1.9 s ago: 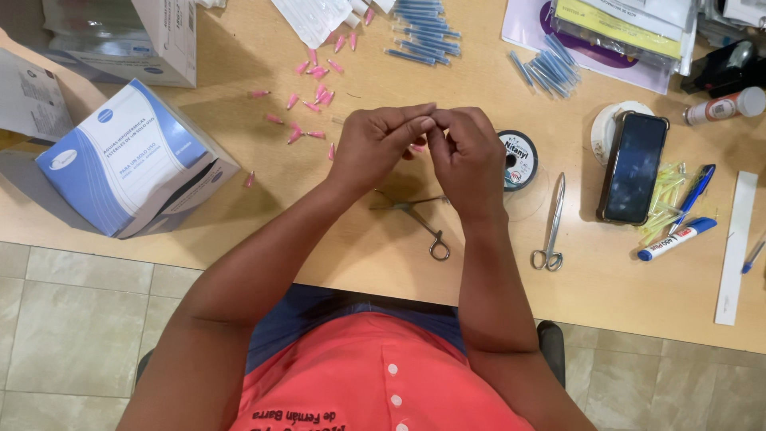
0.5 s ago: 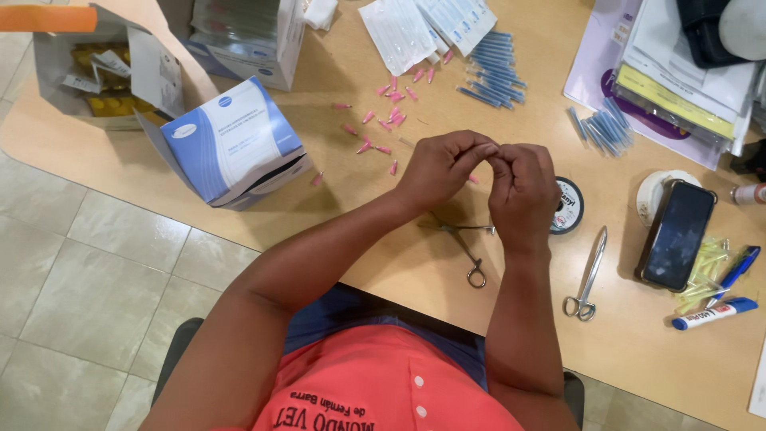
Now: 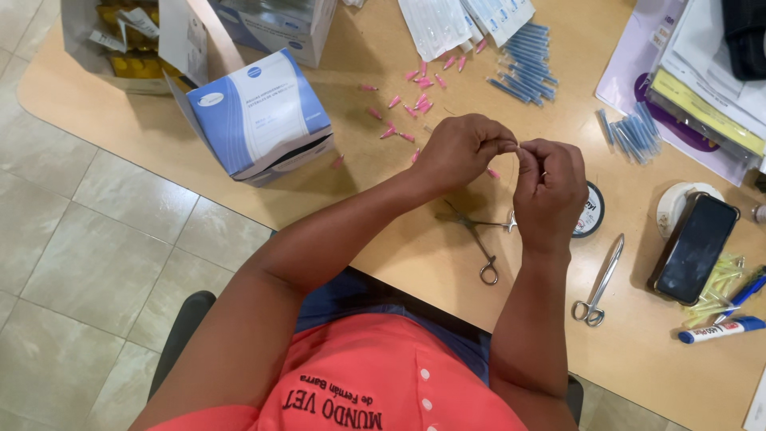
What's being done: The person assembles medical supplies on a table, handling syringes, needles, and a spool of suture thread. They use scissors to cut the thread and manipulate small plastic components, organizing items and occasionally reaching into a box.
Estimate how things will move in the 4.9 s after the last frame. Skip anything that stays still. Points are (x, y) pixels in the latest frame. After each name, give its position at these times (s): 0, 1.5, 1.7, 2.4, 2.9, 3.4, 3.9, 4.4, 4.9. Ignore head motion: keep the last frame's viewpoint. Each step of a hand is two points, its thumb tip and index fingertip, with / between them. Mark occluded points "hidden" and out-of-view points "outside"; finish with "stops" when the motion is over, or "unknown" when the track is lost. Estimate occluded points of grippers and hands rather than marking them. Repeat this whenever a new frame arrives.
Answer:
steel scissors: (601, 285) (601, 285) (601, 285) (601, 285) (601, 285) (602, 287) (607, 294) (624, 292) (511, 230)
thin strand of suture thread: (518, 146) (578, 154) (545, 153) (528, 156) (525, 169) (525, 176) (522, 180) (522, 175) (522, 181)
left hand: (513, 141)/(518, 139) (431, 56)/(410, 2) (475, 94)/(477, 47) (513, 156)/(516, 158) (514, 165)/(516, 169) (516, 171)/(518, 176) (516, 176)/(515, 178) (514, 172)/(513, 175) (516, 178)/(516, 181)
right hand: (525, 145)/(529, 151) (594, 160)/(591, 160) (562, 157)/(560, 157) (542, 155)/(540, 158) (588, 282)/(604, 275) (591, 322)/(616, 314) (589, 323)/(603, 322) (580, 303)/(598, 306) (487, 255)/(482, 259)

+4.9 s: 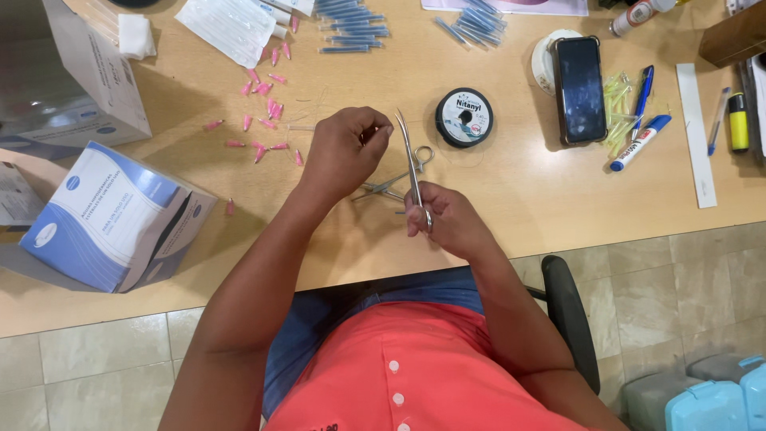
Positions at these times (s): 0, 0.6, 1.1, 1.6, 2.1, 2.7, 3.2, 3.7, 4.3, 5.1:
steel scissors: (412, 174) (516, 163) stops
needle with pink hub: (369, 131) (369, 131) (369, 131) (369, 131) (393, 108) (359, 91) (381, 91) (378, 89) (369, 102) (372, 107)
thin strand of suture thread: (393, 127) (353, 89) (346, 106) (339, 124) (326, 111) (369, 98) (361, 98) (371, 95) (371, 97) (382, 101)
left hand: (385, 128)/(388, 129) (347, 92)/(349, 102) (334, 109)/(338, 120) (329, 124)/(329, 134) (316, 113)/(318, 119) (371, 95)/(371, 95) (356, 102)/(356, 99) (370, 100)/(368, 92) (370, 97)/(372, 96) (376, 103)/(376, 108)
right hand: (404, 208)/(406, 213) (499, 195)/(528, 190) (514, 185)/(535, 174) (383, 135)/(387, 117) (402, 122)/(404, 112) (367, 106)/(372, 98) (377, 100)/(382, 97) (379, 95)/(387, 93) (378, 100)/(378, 91) (390, 98)/(383, 94)

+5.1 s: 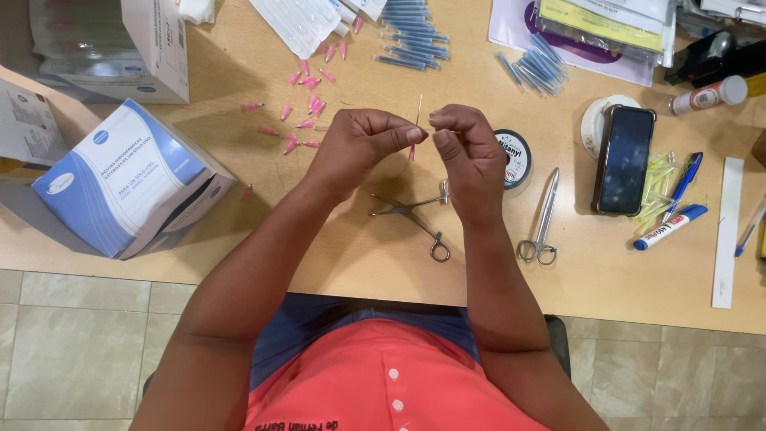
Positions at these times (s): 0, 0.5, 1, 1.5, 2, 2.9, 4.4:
needle with pink hub: (416, 126) (420, 131) (399, 99) (412, 129) (406, 116) (386, 106) (388, 106)
thin strand of suture thread: (432, 129) (437, 122) (459, 117) (416, 130) (429, 125) (430, 131) (425, 131)
left hand: (426, 130)/(424, 135) (427, 143)/(427, 139) (405, 124)/(406, 112) (407, 134)/(406, 132) (411, 115)/(417, 109) (385, 98)/(394, 98) (385, 100)/(396, 97)
right hand: (441, 128)/(435, 122) (481, 121)/(473, 120) (481, 113)/(487, 99) (419, 130)/(417, 132) (433, 124)/(433, 127) (437, 128)/(440, 129) (433, 128)/(434, 134)

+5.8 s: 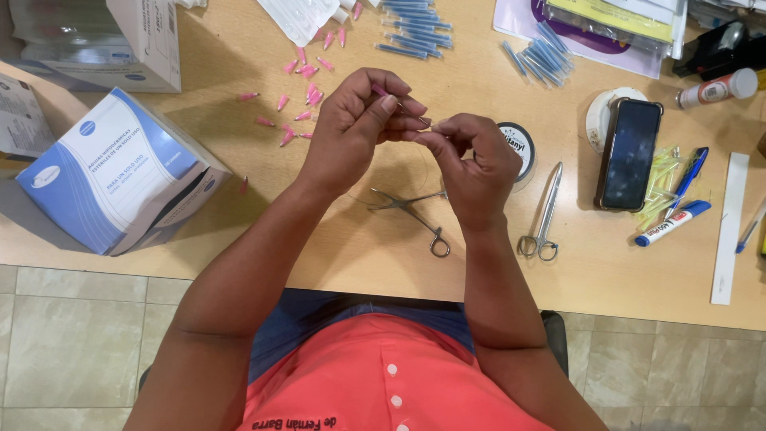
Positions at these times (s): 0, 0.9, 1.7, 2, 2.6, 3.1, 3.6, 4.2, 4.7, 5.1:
needle with pink hub: (397, 104) (390, 97) (387, 90) (397, 101) (390, 90) (389, 94) (402, 111) (430, 157) (422, 139) (417, 130)
thin strand of suture thread: (429, 131) (422, 130) (427, 124) (428, 131) (426, 130) (419, 136) (418, 148) (467, 124) (466, 93) (460, 107)
left hand: (392, 97)/(404, 93) (382, 87)/(386, 62) (379, 81)/(378, 73) (392, 91)/(386, 56) (382, 81)/(372, 70) (386, 86)/(384, 52) (401, 102)/(403, 72) (432, 159)/(444, 134) (425, 139)/(437, 116) (421, 134)/(430, 110)
right hand: (419, 132)/(441, 132) (426, 131)/(442, 129) (430, 132)/(450, 125) (420, 138)/(449, 120) (426, 141)/(448, 125) (422, 150)/(440, 112) (419, 153)/(433, 123) (510, 102)/(497, 114) (521, 102)/(526, 97) (513, 99)/(506, 97)

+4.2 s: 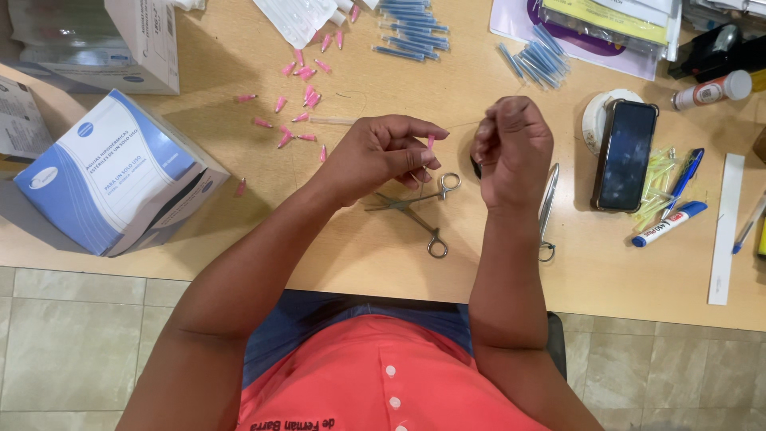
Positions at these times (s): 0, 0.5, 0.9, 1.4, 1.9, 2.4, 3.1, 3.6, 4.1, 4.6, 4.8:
needle with pink hub: (427, 156) (419, 137) (414, 129) (418, 144) (419, 144) (429, 157) (414, 145) (423, 147) (417, 137) stops
thin strand of suture thread: (464, 123) (463, 92) (457, 106) (425, 120) (429, 119) (440, 129) (488, 115) (432, 130) (476, 98) (434, 117) (427, 123)
left hand: (430, 158)/(441, 133) (423, 137)/(434, 115) (418, 133)/(427, 110) (422, 142)/(429, 126) (422, 146)/(429, 128) (430, 159)/(441, 142) (420, 143)/(433, 131) (430, 143)/(442, 132) (420, 136)/(432, 124) (420, 134)/(433, 121) (421, 138)/(437, 127)
right hand: (506, 101)/(493, 113) (517, 101)/(523, 96) (510, 98)/(502, 96) (434, 121)/(430, 112) (432, 124)/(432, 119) (453, 118)/(452, 119) (590, 104)/(587, 104) (437, 131)/(438, 112) (561, 87)/(554, 84) (453, 104)/(448, 105) (430, 117)/(437, 114)

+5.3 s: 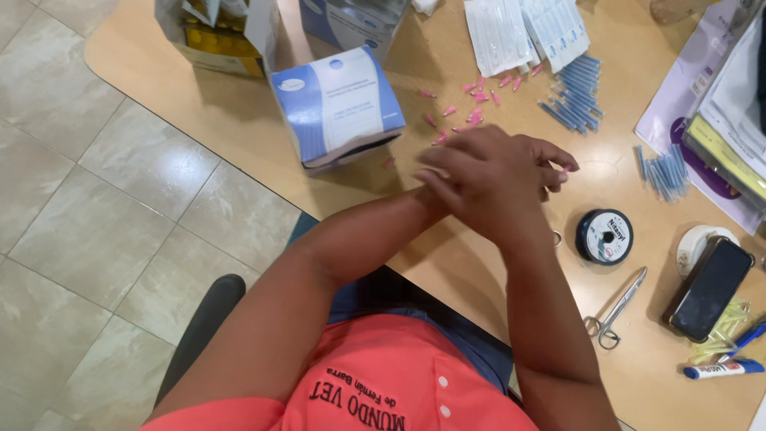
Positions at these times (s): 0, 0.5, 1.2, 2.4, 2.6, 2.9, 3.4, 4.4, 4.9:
needle with pink hub: (564, 172) (571, 178) (570, 183) (571, 188) (571, 188) (567, 187) stops
thin strand of suture thread: (592, 168) (598, 169) (608, 172) (610, 181) (608, 181) stops
blue and white cardboard needle box: (337, 108) (314, 85) (348, 92) (347, 95) (340, 95) (341, 96) (340, 100) (337, 89) (355, 85)
dark thread spool with white label: hidden hidden hidden (355, 126) (355, 126) (355, 126) (355, 126) (354, 101) (384, 70)
left hand: (525, 139)/(518, 133) (570, 181)/(581, 168) (571, 186)/(583, 177) (570, 192)/(583, 183) stops
right hand: (420, 170)/(421, 159) (367, 129)/(333, 114) (375, 131)/(343, 101) (426, 69)/(384, 65) (384, 103)/(370, 107) (359, 85)/(350, 86) (399, 80)/(372, 66) (380, 100)/(364, 92) (392, 43)/(420, 68)

